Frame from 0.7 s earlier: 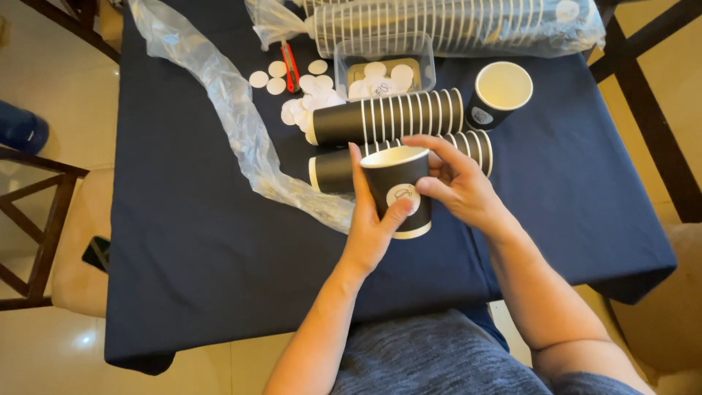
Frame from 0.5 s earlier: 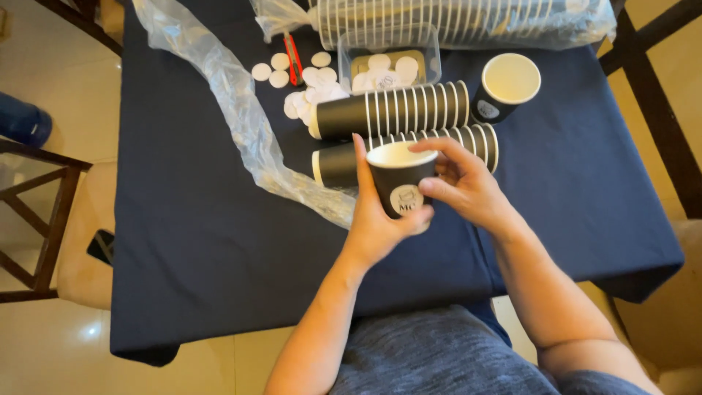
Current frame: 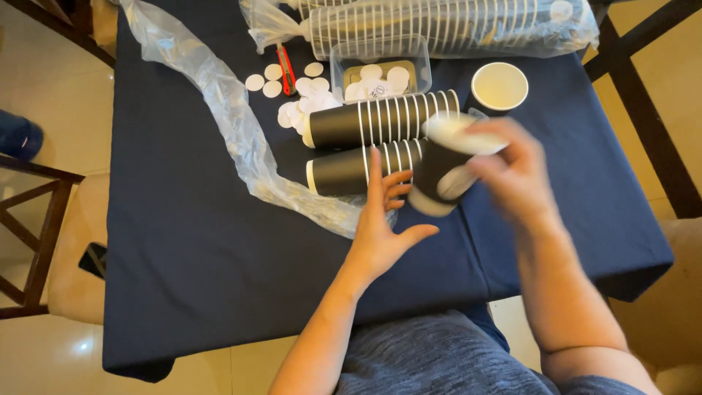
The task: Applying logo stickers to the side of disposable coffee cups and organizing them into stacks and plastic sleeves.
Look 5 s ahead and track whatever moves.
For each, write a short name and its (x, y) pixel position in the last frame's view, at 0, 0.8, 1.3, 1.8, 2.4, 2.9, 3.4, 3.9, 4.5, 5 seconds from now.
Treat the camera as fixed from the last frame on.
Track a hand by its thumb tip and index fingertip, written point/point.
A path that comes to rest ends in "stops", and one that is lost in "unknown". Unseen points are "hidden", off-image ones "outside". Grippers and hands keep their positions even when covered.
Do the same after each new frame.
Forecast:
black paper cup with logo sticker: (452, 165) (519, 61) (505, 82) stops
plain black paper cup: (336, 174) (336, 174) (336, 174) (344, 174) (327, 177) (253, 168) (269, 174) (385, 206) (398, 206) (400, 201)
stack of black paper cups: (412, 163) (412, 163) (412, 163) (420, 164) (430, 159) (419, 155) (399, 169) (392, 167) stops
round white logo sticker: hidden hidden hidden hidden hidden hidden hidden hidden (384, 85) (391, 72)
left hand: (435, 229)/(371, 153) (378, 211)/(381, 189) (338, 182)/(344, 165) (346, 209)/(347, 150) (337, 201)/(318, 157) (218, 174)/(258, 171) (287, 193)/(280, 164) (409, 238)/(374, 188) (416, 245)/(360, 181) (369, 221)/(354, 191)
right hand: (466, 162)/(470, 131) (517, 67)/(535, 33) (479, 105)/(516, 47) (383, 202)/(373, 142) (390, 194)/(381, 138) (395, 185)/(392, 125) (370, 193)/(366, 140) (380, 102)/(387, 87) (386, 80)/(387, 72) (395, 64)/(396, 62)

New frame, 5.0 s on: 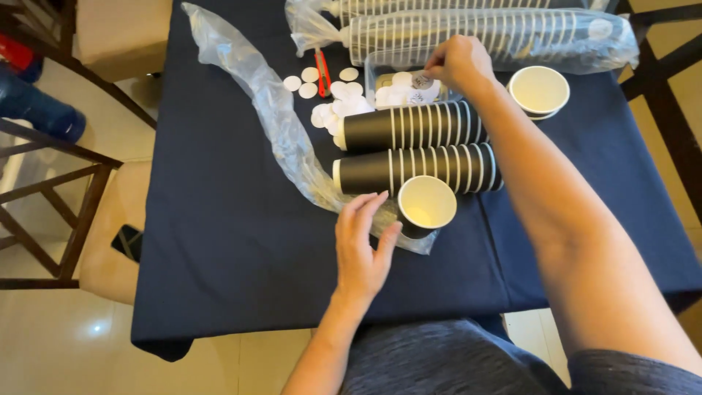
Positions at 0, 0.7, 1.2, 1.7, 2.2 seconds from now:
round white logo sticker: (421, 80) (424, 76) (434, 225) (433, 225) (434, 243)
left hand: (396, 223)/(382, 193) (392, 214)/(395, 198) (439, 228)/(426, 187) (442, 229)/(433, 204) (449, 245)/(435, 222)
right hand: (426, 73)/(428, 71) (429, 64)/(424, 64) (435, 219)/(436, 190) (449, 229)/(455, 185) (454, 244)/(456, 183)

